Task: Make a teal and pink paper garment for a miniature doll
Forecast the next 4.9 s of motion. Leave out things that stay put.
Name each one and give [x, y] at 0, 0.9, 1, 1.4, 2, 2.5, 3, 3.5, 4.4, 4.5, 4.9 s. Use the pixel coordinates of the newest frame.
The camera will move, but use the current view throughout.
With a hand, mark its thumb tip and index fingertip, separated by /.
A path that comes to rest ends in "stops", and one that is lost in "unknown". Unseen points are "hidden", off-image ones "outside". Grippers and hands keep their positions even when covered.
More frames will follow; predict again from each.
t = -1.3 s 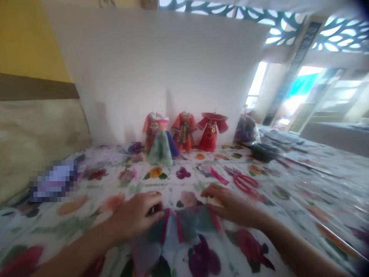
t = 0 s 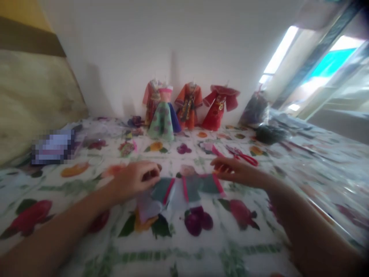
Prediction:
teal and pink paper garment: [179, 191] [175, 192] [175, 192] [171, 192] [175, 190] [190, 188] [168, 191] [158, 194] [161, 194] stops
left hand: [158, 180]/[156, 182] [156, 197]/[157, 196] [156, 195]/[157, 196] [155, 184]/[153, 188] [152, 194]/[151, 188] [153, 189]/[152, 186] unknown
right hand: [215, 175]/[211, 169] [182, 205]/[185, 215] [184, 211]/[189, 220] [182, 200]/[180, 206] [161, 201]/[162, 200] [158, 203]/[161, 201] [164, 195]/[163, 197] [169, 181]/[164, 183] [176, 189]/[174, 197] [177, 194]/[177, 202] [176, 193]/[176, 203]

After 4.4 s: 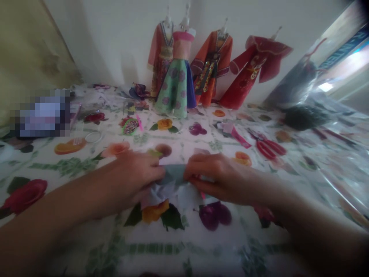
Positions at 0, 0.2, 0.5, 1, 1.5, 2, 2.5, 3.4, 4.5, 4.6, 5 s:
teal and pink paper garment: [174, 183] [173, 182] [174, 181] [173, 182] [171, 181] [183, 177] [184, 176] [194, 174] stops
left hand: [151, 183]/[150, 190] [153, 188]/[150, 194] [158, 191]/[157, 198] [158, 191]/[152, 199] [154, 195]/[152, 193] [156, 192]/[150, 193] [162, 196]/[152, 191] [156, 183]/[150, 191] [152, 177]/[146, 182] stops
right hand: [193, 179]/[189, 188] [193, 184]/[193, 194] [192, 184]/[192, 195] [189, 187]/[191, 194] [189, 184]/[197, 194] unknown

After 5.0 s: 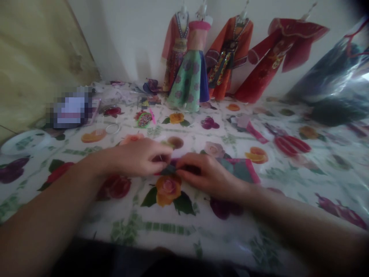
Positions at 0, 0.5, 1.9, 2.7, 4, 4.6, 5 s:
teal and pink paper garment: [205, 166] [200, 171] [195, 171] [199, 172] [202, 173] stops
white tape roll: [26, 142] [26, 142] [26, 142] [26, 142] [77, 103] [192, 115] [183, 145]
right hand: [179, 173]/[179, 176] [187, 169]/[181, 177] [187, 185]/[180, 184] [183, 182]/[186, 192] [214, 139]/[205, 139] [249, 103]/[232, 96] [219, 124]/[211, 139]

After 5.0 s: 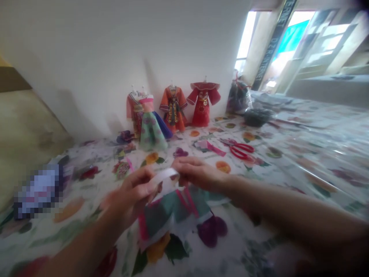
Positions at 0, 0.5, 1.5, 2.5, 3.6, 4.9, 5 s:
white tape roll: [164, 181] [163, 180] [166, 184] [165, 188] [159, 181] [146, 178] [141, 184]
left hand: [157, 183]/[154, 187] [153, 175]/[154, 184] [159, 181]/[160, 189] [161, 186]/[162, 194] [161, 178]/[162, 187] [154, 178]/[156, 168] [150, 185]/[153, 179]
right hand: [173, 166]/[175, 176] [176, 172]/[176, 174] [177, 175]/[174, 178] [178, 177]/[179, 181] [174, 169]/[171, 166] [178, 160]/[183, 162] [176, 165]/[181, 167]

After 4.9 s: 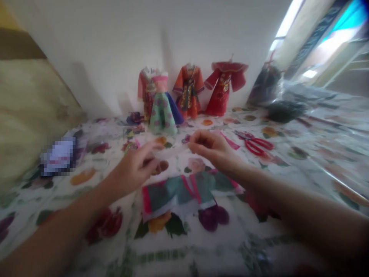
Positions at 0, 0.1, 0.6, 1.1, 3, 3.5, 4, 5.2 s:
white tape roll: [153, 161] [148, 166] [140, 210] [141, 212] [122, 167] [127, 171] [129, 175] [135, 179]
left hand: [161, 160]/[164, 151] [158, 167]/[161, 162] [145, 207]/[142, 213] [145, 210]/[139, 219] [128, 159]/[128, 157] [132, 159]/[136, 161] [135, 163]/[140, 161] [141, 170]/[146, 161]
right hand: [189, 146]/[195, 149] [186, 151]/[191, 153] [175, 188]/[178, 194] [172, 191]/[177, 197] [252, 127]/[251, 130] [255, 138]/[254, 134] unknown

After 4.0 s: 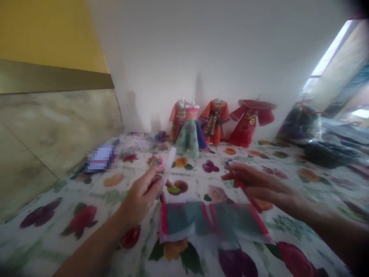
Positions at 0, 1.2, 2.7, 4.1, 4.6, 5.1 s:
white tape roll: [157, 187] [160, 192] [163, 194] [162, 192] [161, 190] [170, 193]
red-handled scissors: hidden hidden [202, 207] [259, 181] [311, 197] hidden
cut strip of white tape: hidden hidden [179, 173] [175, 162] [169, 162] [184, 166]
left hand: [164, 177]/[166, 176] [168, 185]/[171, 178] [169, 189]/[175, 183] [166, 181]/[166, 177] [164, 180]/[163, 175] [171, 188]/[174, 183]

